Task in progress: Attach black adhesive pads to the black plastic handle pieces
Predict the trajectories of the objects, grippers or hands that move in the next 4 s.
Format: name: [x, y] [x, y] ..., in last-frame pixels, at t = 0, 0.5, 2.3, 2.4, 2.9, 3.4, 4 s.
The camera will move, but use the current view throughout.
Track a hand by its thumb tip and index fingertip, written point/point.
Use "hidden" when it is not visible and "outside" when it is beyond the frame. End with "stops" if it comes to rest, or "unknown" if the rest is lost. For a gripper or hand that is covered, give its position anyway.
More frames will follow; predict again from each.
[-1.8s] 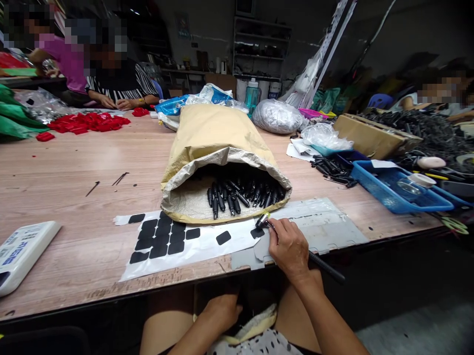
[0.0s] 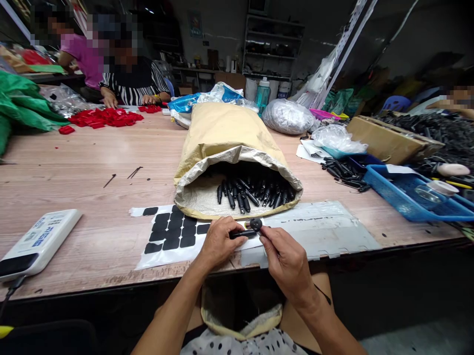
small hammer with black grip: [256, 226] [256, 230] [271, 221] [271, 221] [270, 220] [270, 221] [263, 223]
black plastic handle piece: [219, 194] [219, 194] [219, 194] [219, 194] [220, 191] [248, 234] [243, 237]
left hand: [246, 236]/[245, 234] [245, 237]/[245, 234] [244, 308]/[250, 294] [253, 321]/[258, 311] [220, 195]/[216, 194] [240, 236]/[244, 230] [244, 238]/[244, 233]
right hand: [264, 240]/[256, 228] [270, 238]/[262, 229] [281, 230]/[277, 222] [281, 230]/[277, 221] [281, 230]/[277, 221] [281, 230]/[277, 221] [272, 233]/[265, 225]

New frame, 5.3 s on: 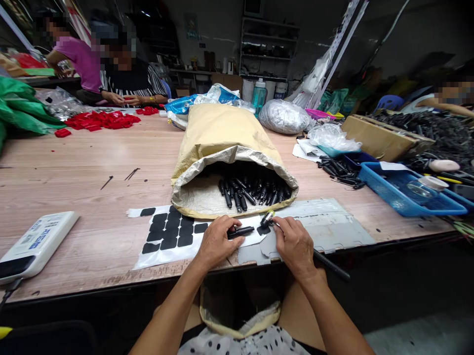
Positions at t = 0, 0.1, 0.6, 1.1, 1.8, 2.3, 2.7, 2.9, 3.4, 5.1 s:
small hammer with black grip: [267, 220] [267, 219] [268, 218] [268, 219] [268, 219] [268, 219] [267, 218] [255, 221] [256, 218] [266, 220]
black plastic handle piece: [240, 233] [240, 233] [264, 298] hidden hidden hidden hidden hidden hidden hidden
black plastic handle piece: [227, 199] [227, 199] [227, 199] [227, 199] [230, 206] [242, 230] [241, 229] [242, 229] [242, 229] hidden
left hand: [241, 237]/[242, 228] [241, 237]/[242, 228] [262, 300]/[268, 296] [246, 309]/[251, 294] [227, 209]/[230, 206] [246, 234]/[245, 228] stops
right hand: [278, 227]/[273, 219] [278, 227]/[273, 219] [278, 227]/[274, 219] [278, 226]/[274, 219] [278, 226]/[273, 219] [277, 226]/[273, 219] [274, 227]/[267, 219] [265, 230]/[257, 222] [265, 229]/[258, 220] [275, 227]/[272, 219]

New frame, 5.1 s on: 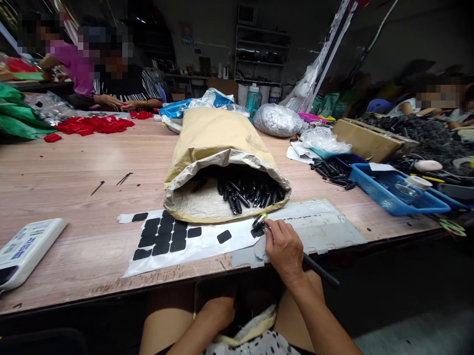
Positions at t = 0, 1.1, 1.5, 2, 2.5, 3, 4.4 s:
small hammer with black grip: [260, 222] [260, 222] [261, 224] [246, 221] [247, 221] [262, 218] [263, 218]
black plastic handle piece: hidden [232, 217] [235, 233] [237, 232] [236, 232] [236, 233] hidden
right hand: [269, 229]/[266, 221] [269, 229]/[266, 222] [270, 230]/[266, 222] [256, 231]/[248, 222] [256, 233]/[249, 222] [273, 225]/[267, 217] [271, 226]/[269, 219]

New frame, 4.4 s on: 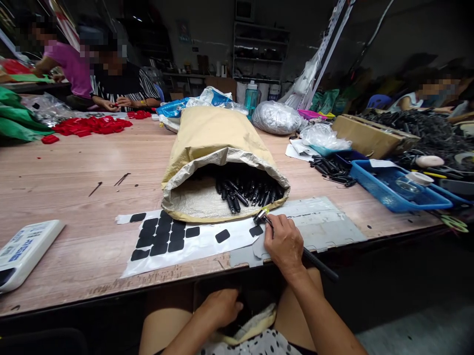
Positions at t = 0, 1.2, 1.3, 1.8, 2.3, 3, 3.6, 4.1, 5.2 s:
small hammer with black grip: [261, 217] [261, 216] [264, 215] [245, 220] [245, 226] [260, 219] stops
left hand: [245, 314]/[249, 303] [236, 233]/[236, 229] [236, 233]/[236, 229] [235, 234]/[237, 230] [235, 233]/[237, 229] [234, 236]/[236, 229] [238, 239]/[240, 234] [234, 304]/[240, 289] [238, 217]/[238, 215]
right hand: [270, 225]/[268, 217] [271, 224]/[268, 217] [272, 223]/[268, 216] [253, 233]/[245, 222] [257, 233]/[249, 224] [272, 229]/[264, 220] stops

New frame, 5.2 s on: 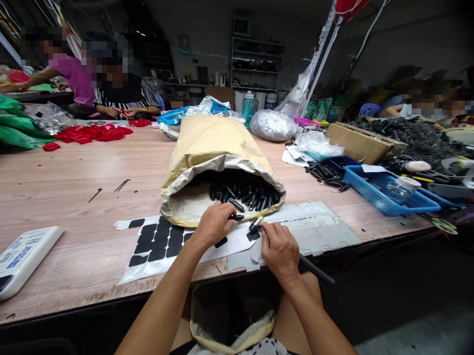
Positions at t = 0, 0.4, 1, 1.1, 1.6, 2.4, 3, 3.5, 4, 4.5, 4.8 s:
small hammer with black grip: [256, 224] [257, 224] [245, 226] [242, 225] [240, 227] [257, 221] stops
black plastic handle piece: [234, 218] [229, 237] [232, 235] [231, 236] [231, 234] [231, 236] [244, 260] hidden hidden hidden hidden
black plastic handle piece: hidden [196, 194] [196, 194] [196, 194] [196, 194] [196, 194] [196, 194] [196, 194] [201, 198] [206, 203] [233, 231]
left hand: [235, 222]/[236, 220] [232, 241]/[233, 233] [232, 239]/[233, 234] [232, 238]/[234, 233] [233, 238]/[234, 234] [230, 241]/[233, 234] [240, 263]/[246, 262] [232, 316]/[237, 298] [201, 199]/[210, 194] [208, 207]/[210, 203] [237, 233]/[240, 227]
right hand: [267, 232]/[262, 224] [267, 234]/[264, 223] [256, 239]/[250, 230] [254, 240]/[247, 228] [254, 241]/[245, 229] [270, 230]/[266, 223] stops

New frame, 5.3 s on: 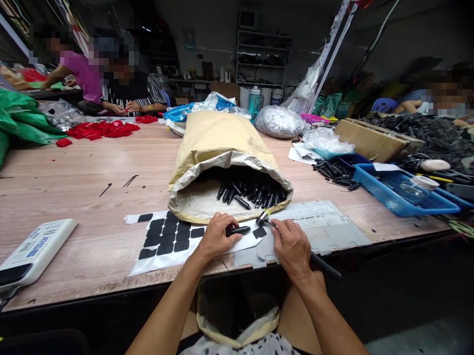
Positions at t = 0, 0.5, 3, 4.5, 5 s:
small hammer with black grip: [263, 219] [244, 224] [260, 218] [252, 222] [248, 229]
black plastic handle piece: [242, 202] [242, 202] [242, 202] [239, 234] [238, 234]
left hand: [240, 234]/[239, 229] [239, 236]/[237, 231] [248, 314]/[251, 306] [239, 238]/[241, 233] [238, 238]/[241, 234]
right hand: [277, 228]/[272, 221] [258, 236]/[250, 226] [272, 227]/[270, 220] [265, 237]/[257, 223] [263, 242]/[255, 229]

